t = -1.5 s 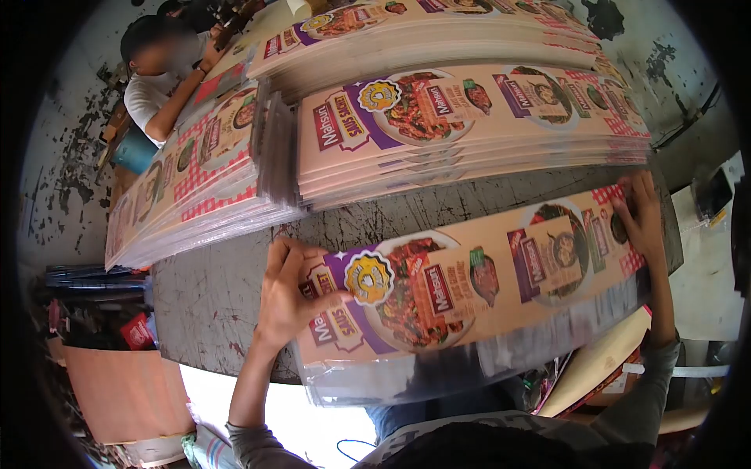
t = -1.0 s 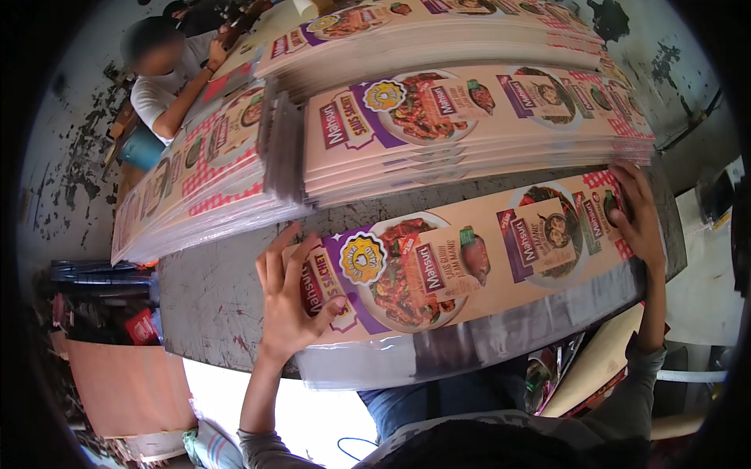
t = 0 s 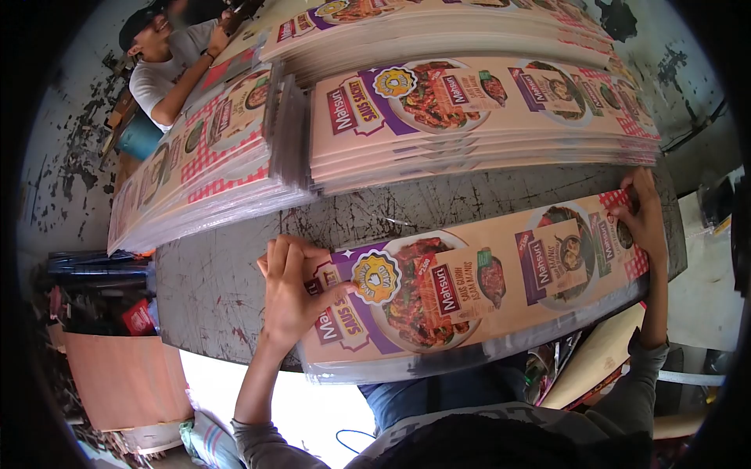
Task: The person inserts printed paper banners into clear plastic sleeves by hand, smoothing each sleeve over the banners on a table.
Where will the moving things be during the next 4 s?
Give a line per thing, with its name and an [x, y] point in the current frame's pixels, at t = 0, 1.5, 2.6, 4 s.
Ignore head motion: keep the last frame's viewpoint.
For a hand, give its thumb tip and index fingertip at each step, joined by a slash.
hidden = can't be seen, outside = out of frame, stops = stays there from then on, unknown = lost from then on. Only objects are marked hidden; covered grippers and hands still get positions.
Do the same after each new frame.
printed Mahsuri sauce banner: [494, 279] [494, 292] [492, 297] [494, 281]
clear plastic sleeve: [496, 293] [493, 287] [491, 291] [492, 270]
left hand: [353, 293]/[318, 257] [345, 288]/[322, 261] [328, 281]/[302, 277] [314, 253]/[307, 254]
right hand: [612, 210]/[628, 186] [591, 243]/[619, 200] [624, 207]/[634, 201] [626, 197]/[647, 196]

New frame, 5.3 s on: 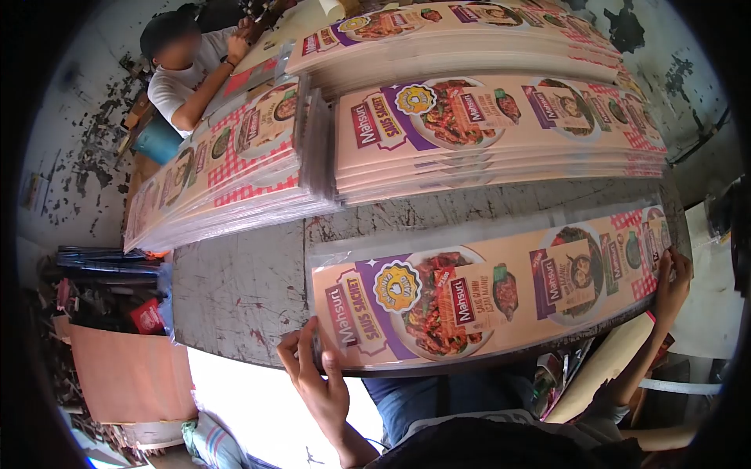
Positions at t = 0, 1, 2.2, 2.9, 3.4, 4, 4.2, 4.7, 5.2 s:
printed Mahsuri sauce banner: [506, 293] [504, 285] [536, 269] [512, 105] stops
clear plastic sleeve: [505, 285] [504, 278] [535, 262] [511, 101] stops
printed Mahsuri sauce banner: [432, 15] [432, 15] [432, 15] [432, 15] [432, 15] [432, 15] [435, 21] [443, 16] [502, 16]
clear plastic sleeve: hidden hidden hidden [512, 283] [512, 283] [512, 283] [497, 288] stops
left hand: [331, 345]/[309, 325] [284, 367]/[303, 319] [317, 358]/[299, 306] [331, 237]/[253, 153] [397, 293]/[381, 243] [377, 282]/[370, 243] [374, 281]/[368, 245] [370, 283]/[365, 262] [368, 278]/[361, 262]
right hand: [669, 256]/[672, 252] [457, 400]/[446, 390] [651, 290]/[654, 260] [679, 150]/[664, 148] [586, 92]/[588, 65] [510, 35]/[523, 21] [515, 45]/[528, 29] [536, 47]/[548, 13] [601, 16]/[624, 35]

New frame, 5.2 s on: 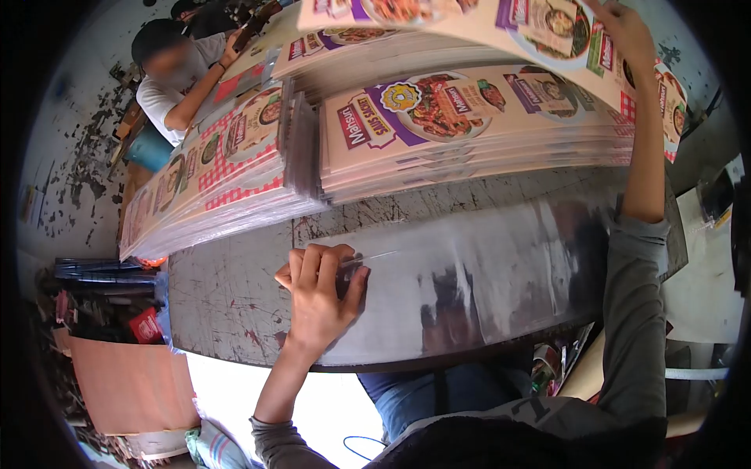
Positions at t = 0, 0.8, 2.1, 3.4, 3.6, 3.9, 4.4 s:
printed Mahsuri sauce banner: [481, 12] [101, 232] [488, 178] [495, 181] [497, 183] [488, 182] [483, 182]
clear plastic sleeve: [487, 279] [481, 298] [480, 293] [472, 294] [472, 296] [478, 294] [487, 293]
left hand: [357, 274]/[349, 258] [355, 317]/[343, 324] [290, 270]/[274, 252] [286, 269]/[277, 260] [288, 271]/[275, 260] [285, 274]/[270, 260] [284, 271]/[277, 253]
right hand: [580, 5]/[604, 23] [228, 169]/[289, 137] [594, 145]/[606, 139] [597, 151]/[623, 140] [597, 148]/[603, 131] [586, 150]/[588, 136] [553, 141]/[563, 121]

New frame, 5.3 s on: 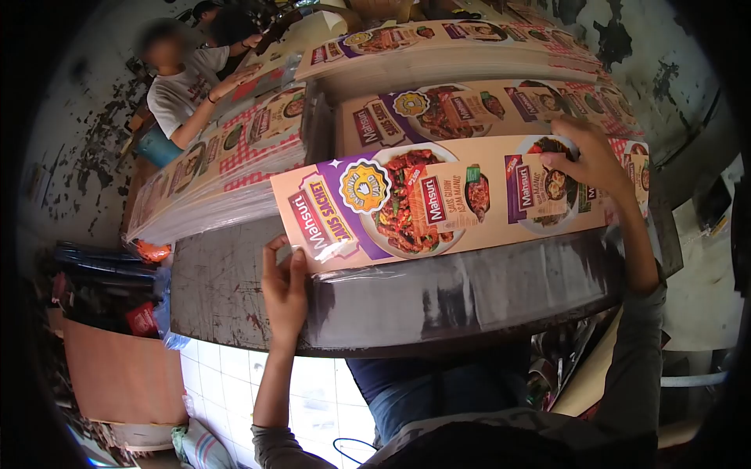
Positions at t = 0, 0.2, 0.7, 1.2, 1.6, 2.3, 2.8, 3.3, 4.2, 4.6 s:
printed Mahsuri sauce banner: [481, 193] [484, 207] [485, 232] [483, 233] [484, 231] [489, 257] [490, 252] [490, 260] [493, 280] [494, 275]
clear plastic sleeve: [487, 285] [491, 294] [492, 307] [490, 301] [492, 289] [496, 292] [496, 291] [497, 288] [497, 299] [497, 297]
left hand: [297, 252]/[290, 241] [301, 267]/[295, 257] [342, 280]/[317, 238] [375, 289]/[354, 219] [377, 294]/[356, 220] [372, 291]/[344, 227] [385, 289]/[358, 229] [387, 303]/[365, 231] [379, 301]/[353, 257] [387, 351]/[336, 291]
right hand: [544, 159]/[555, 139] [549, 169]/[566, 151] [553, 205]/[559, 170] [603, 228]/[616, 179] [607, 208]/[611, 172] [617, 197]/[620, 189] [610, 225]/[615, 190] [606, 220]/[614, 191] [620, 240]/[624, 212] [646, 275]/[641, 245]

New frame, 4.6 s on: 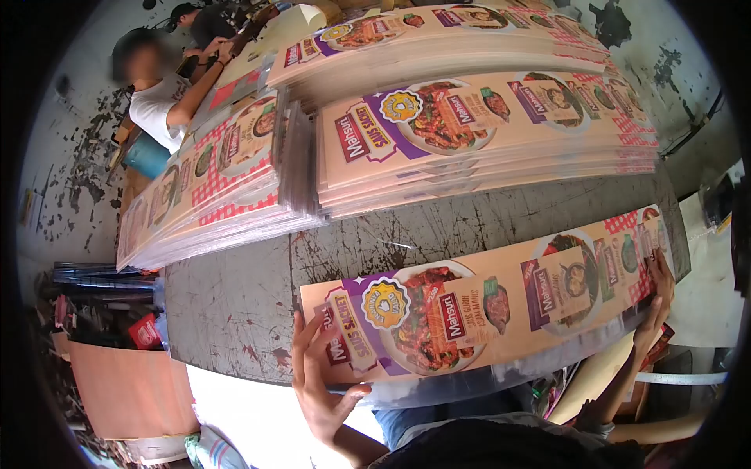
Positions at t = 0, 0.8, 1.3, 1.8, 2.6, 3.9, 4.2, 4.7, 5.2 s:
printed Mahsuri sauce banner: [499, 305] [490, 272] [491, 272] [494, 291] [494, 297] [493, 300] stops
clear plastic sleeve: [502, 328] [494, 295] stops
left hand: [385, 390]/[328, 327] [376, 320]/[329, 254] [366, 310]/[326, 250] [362, 313]/[328, 270] [329, 281]/[315, 276] [332, 276]/[319, 272] [330, 275]/[318, 273] [326, 281]/[313, 276] [321, 277]/[310, 276]
right hand: [658, 295]/[653, 258] [599, 245]/[606, 196] [596, 243]/[611, 193] [592, 242]/[614, 205] [618, 225]/[634, 210] [624, 206]/[640, 209] [625, 204]/[640, 208] [633, 205]/[639, 201] [631, 203]/[643, 205]

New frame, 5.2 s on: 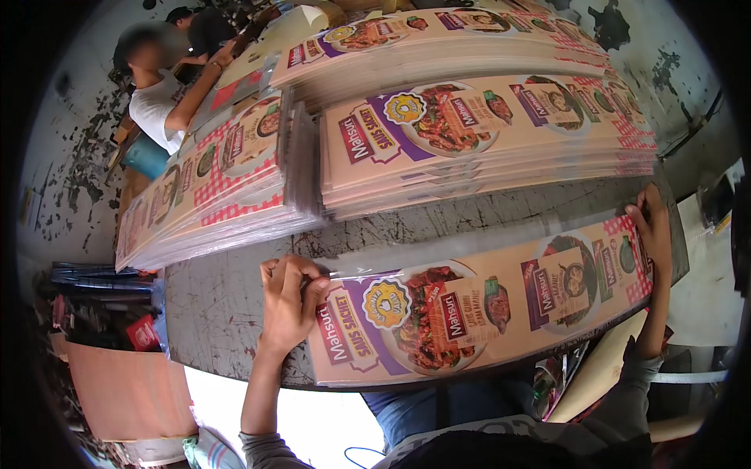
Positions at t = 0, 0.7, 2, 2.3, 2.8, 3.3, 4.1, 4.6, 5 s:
printed Mahsuri sauce banner: [499, 305] [499, 313] [499, 319] [499, 318] [498, 299] [501, 300] [504, 300] [503, 294] [512, 297]
left hand: [324, 279]/[314, 277] [313, 276]/[300, 270] [311, 304]/[300, 294] [309, 289]/[301, 277] [314, 272]/[303, 263] [282, 273]/[264, 271] [284, 408]/[308, 340] [303, 368]/[311, 335] [298, 374]/[304, 344]
right hand: [631, 205]/[643, 207] [631, 206]/[644, 209] [630, 207]/[642, 208] [632, 206]/[644, 208] [633, 201]/[645, 203] [632, 204]/[642, 205] [479, 453]/[446, 427] [569, 392]/[504, 330] [631, 343]/[576, 304]

